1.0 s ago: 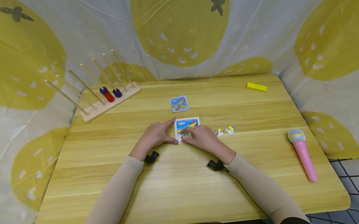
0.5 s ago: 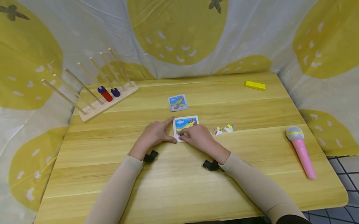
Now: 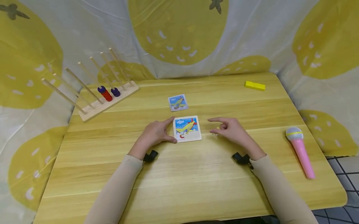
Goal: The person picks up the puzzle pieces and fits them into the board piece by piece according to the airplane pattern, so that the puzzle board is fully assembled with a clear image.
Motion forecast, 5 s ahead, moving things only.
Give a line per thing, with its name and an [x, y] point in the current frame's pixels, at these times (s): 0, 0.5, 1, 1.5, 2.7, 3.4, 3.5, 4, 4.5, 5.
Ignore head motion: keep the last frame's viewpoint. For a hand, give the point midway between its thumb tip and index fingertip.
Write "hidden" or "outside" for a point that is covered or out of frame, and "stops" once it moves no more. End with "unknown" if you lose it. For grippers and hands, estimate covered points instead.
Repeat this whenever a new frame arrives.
white, yellow and red puzzle piece: [217, 132] [217, 131] [217, 131] [215, 130] [188, 134] stops
right hand: [204, 127] [216, 131] [215, 131] [212, 131] [183, 136] [210, 124] [220, 123] [227, 127] stops

